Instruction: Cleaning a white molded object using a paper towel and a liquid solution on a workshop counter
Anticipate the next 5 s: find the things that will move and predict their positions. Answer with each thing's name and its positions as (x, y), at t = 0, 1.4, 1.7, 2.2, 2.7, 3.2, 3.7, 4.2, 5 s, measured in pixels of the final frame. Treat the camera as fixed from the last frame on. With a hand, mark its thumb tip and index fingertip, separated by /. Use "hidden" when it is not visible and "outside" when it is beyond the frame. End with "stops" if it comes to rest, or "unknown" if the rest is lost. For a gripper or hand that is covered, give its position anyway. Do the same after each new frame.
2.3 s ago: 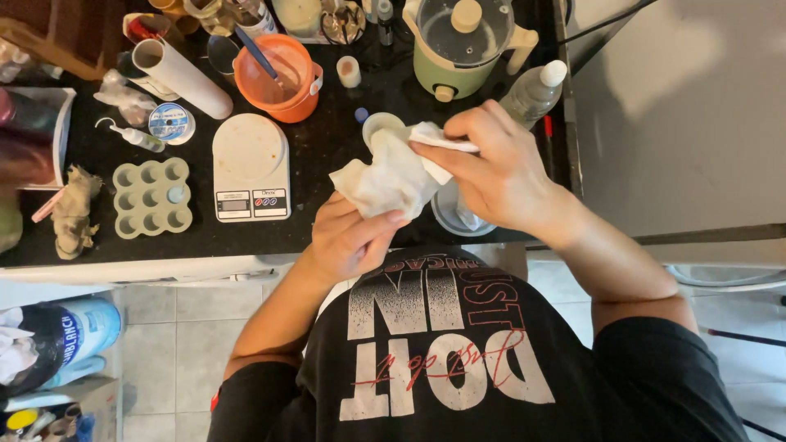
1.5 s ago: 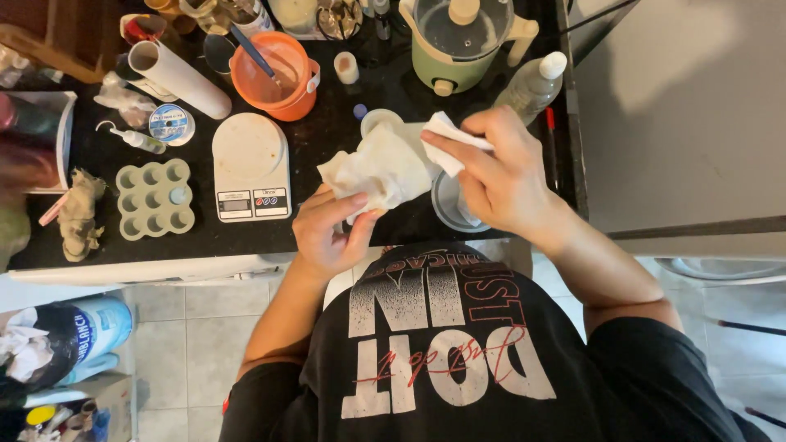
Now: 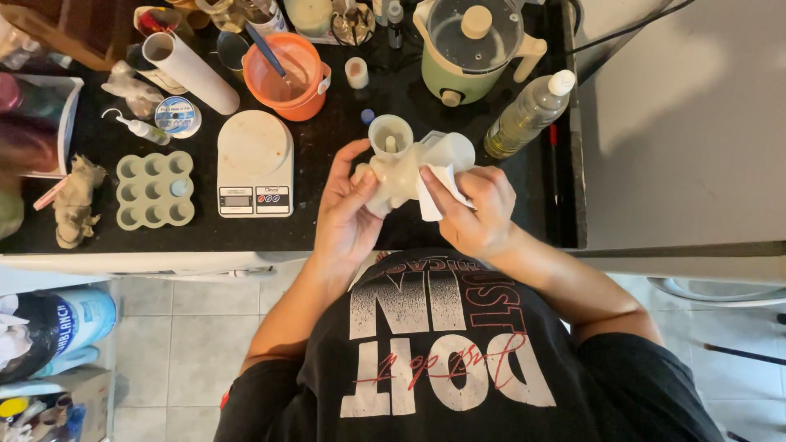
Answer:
white silicone mold: (411, 172) (416, 154) (394, 150) (402, 155) (434, 164) (439, 175) (433, 172) (426, 165) (428, 173)
white paper towel: (438, 190) (475, 142) (456, 182) (448, 183) (455, 214) (493, 225) (486, 223) (475, 177) (515, 137)
left hand: (372, 173)/(367, 143) (429, 192)/(397, 151) (411, 176)/(407, 179) (412, 184)/(422, 189) (431, 202)/(408, 181) (420, 210)/(396, 174) (420, 198)/(406, 164) (421, 195)/(408, 162) (411, 202)/(398, 168)
right hand: (446, 189)/(426, 173) (445, 162)/(459, 129) (453, 202)/(455, 187) (453, 192)/(442, 185) (453, 201)/(443, 194) (487, 211)/(482, 211) (473, 206)/(473, 210) (467, 167)/(463, 167) (496, 128)/(496, 129)

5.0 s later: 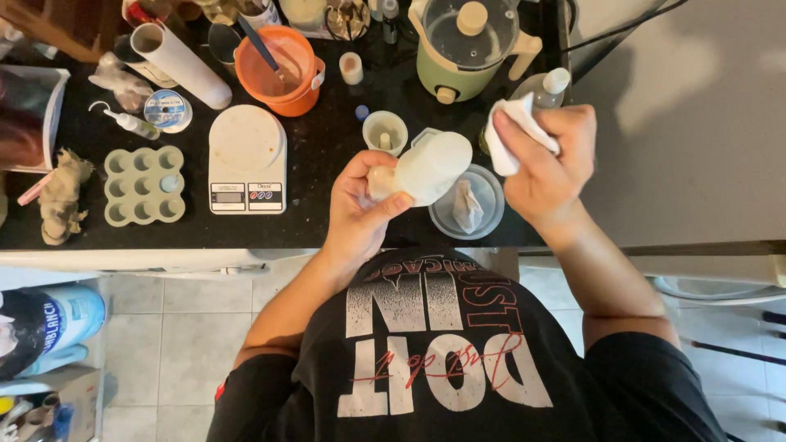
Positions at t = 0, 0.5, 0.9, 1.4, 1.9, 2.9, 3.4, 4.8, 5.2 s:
white silicone mold: (425, 168) (414, 169) (422, 160) (408, 138) (409, 132) (408, 148) (403, 151) (421, 132) (423, 141)
white paper towel: (513, 131) (475, 145) (475, 91) (485, 152) (430, 158) (486, 97) (463, 85) (418, 179) (437, 182)
left hand: (408, 198)/(394, 163) (404, 201)/(383, 164) (366, 174)/(382, 138) (374, 227)/(360, 127) (350, 239)/(377, 134) (370, 191)/(366, 156) (367, 187)/(377, 163) (377, 153)/(391, 168) (380, 161)/(398, 166)
right hand: (494, 122)/(494, 123) (490, 143)/(457, 148) (472, 126)/(470, 81) (467, 175)/(473, 156) (436, 167)/(417, 141) (428, 132)/(448, 112) (424, 113)/(449, 73) (425, 182)/(412, 172) (445, 184)/(427, 174)

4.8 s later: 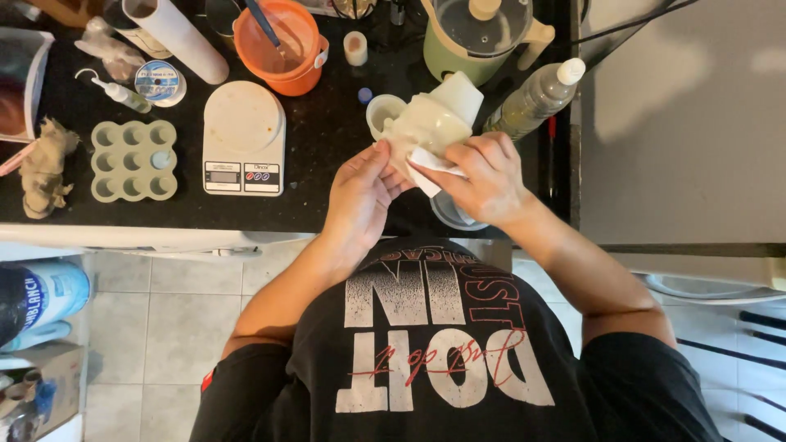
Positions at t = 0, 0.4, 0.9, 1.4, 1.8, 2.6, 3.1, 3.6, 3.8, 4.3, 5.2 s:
white silicone mold: (432, 120) (433, 130) (419, 116) (422, 121) (415, 109) (421, 115) (415, 119) (420, 120) (424, 120) (439, 123) (430, 117)
white paper towel: (429, 169) (446, 174) (470, 169) (443, 168) (441, 153) (452, 156) (469, 162) (447, 182) (431, 173) (433, 170) (484, 121)
left hand: (385, 140)/(398, 157) (388, 148)/(406, 155) (373, 140)/(393, 145) (377, 146)/(402, 145) (377, 143)/(400, 146) (375, 161)/(394, 171) (369, 164)/(386, 175) (384, 162)/(398, 169) (390, 161)/(405, 159) (398, 158)/(414, 154) (434, 160)/(421, 145)
right hand: (436, 173)/(423, 162) (455, 176)/(436, 165) (467, 177)/(458, 164) (453, 166)/(427, 162) (439, 157)/(427, 142) (466, 164)/(446, 150) (488, 174)/(453, 148) (465, 186)/(428, 166) (448, 172)/(416, 160) (441, 174)/(425, 157) (478, 130)/(475, 113)

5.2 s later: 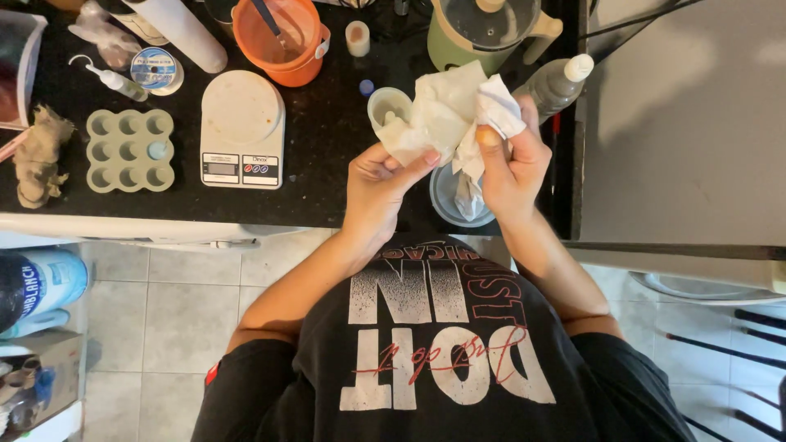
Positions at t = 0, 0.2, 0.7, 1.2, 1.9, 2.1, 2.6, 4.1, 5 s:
white silicone mold: (435, 113) (440, 117) (430, 126) (431, 107) (415, 92) (415, 89) (418, 95) (421, 90) (415, 96)
white paper towel: (490, 118) (492, 122) (474, 94) (448, 159) (438, 134) (471, 132) (432, 142) (434, 130) (416, 142)
left hand: (438, 157)/(424, 141) (445, 167)/(429, 144) (440, 166)/(443, 140) (430, 129)/(424, 130) (416, 124)/(414, 135) (410, 110)/(409, 119) (415, 130)/(413, 138) (397, 114)/(408, 117) (387, 121)/(402, 137)
right hand: (484, 127)/(481, 110) (477, 132)/(476, 110) (467, 111)/(458, 89) (443, 162)/(431, 153) (435, 148)/(427, 148) (461, 141)/(457, 139) (435, 155)/(428, 139) (438, 137)/(419, 119) (425, 145)/(416, 138)

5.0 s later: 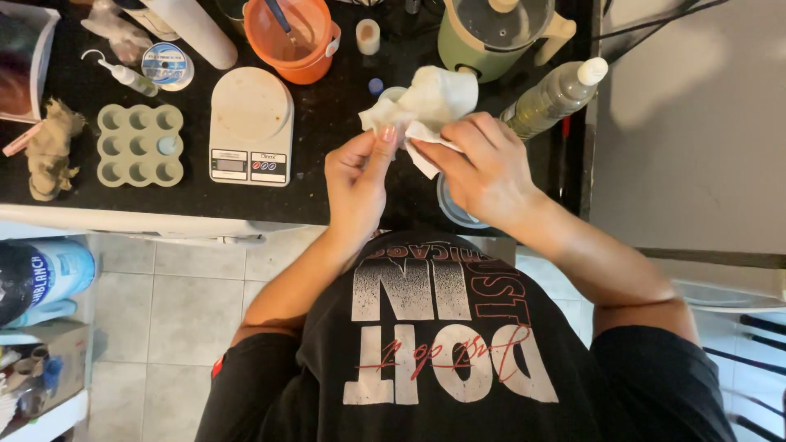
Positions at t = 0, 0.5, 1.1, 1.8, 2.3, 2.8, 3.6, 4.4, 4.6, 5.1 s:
white silicone mold: (425, 101) (428, 105) (432, 113) (442, 130) (443, 114) (454, 94) (463, 86) (443, 61) (454, 61) (464, 68)
white paper towel: (425, 146) (443, 153) (488, 136) (490, 120) (503, 94) (520, 43) (484, 127) (502, 110) (514, 111) (513, 117)
left hand: (396, 125)/(411, 141) (398, 141)/(408, 172) (432, 148)/(416, 129) (443, 165)/(440, 140) (448, 157)/(444, 123) (442, 143)/(437, 106) (459, 123)/(444, 114) (422, 113)/(417, 103) (425, 102)/(419, 89) (457, 126)/(438, 93)
right hand: (434, 149)/(425, 142) (439, 155)/(431, 150) (478, 141)/(478, 126) (479, 116)/(478, 101) (498, 92)/(488, 76) (515, 51)/(517, 17) (474, 129)/(464, 117) (497, 112)/(494, 96) (507, 118)/(504, 95) (507, 132)/(498, 108)

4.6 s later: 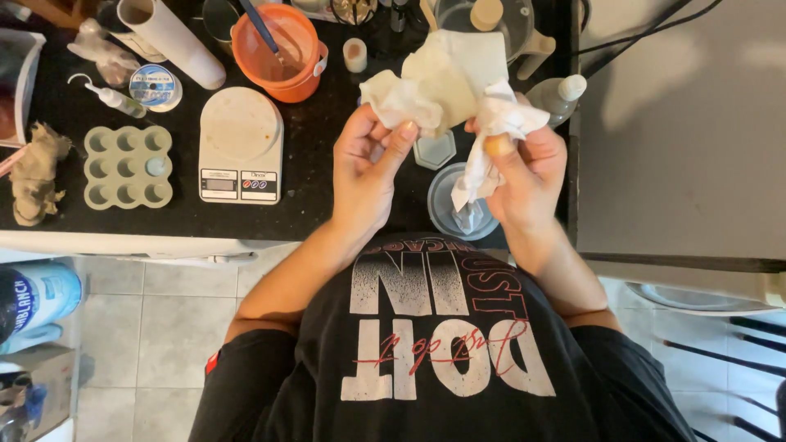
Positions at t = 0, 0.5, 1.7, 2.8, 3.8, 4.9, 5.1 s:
white silicone mold: (438, 81) (448, 89) (445, 96) (457, 91) (454, 91) (450, 93) (446, 88)
white paper towel: (499, 128) (497, 135) (473, 157) (490, 149) (529, 149) (470, 180) (447, 162)
left hand: (411, 121)/(405, 108) (444, 144)/(424, 112) (424, 128)/(417, 109) (445, 152)/(433, 136) (409, 123)/(422, 121) (409, 132)/(428, 137) (404, 138)/(420, 137)
right hand: (492, 135)/(488, 113) (492, 149)/(483, 126) (483, 159)/(464, 144) (485, 168)/(470, 150) (529, 152)/(520, 143) (475, 177)/(455, 168) (465, 166)/(440, 155)

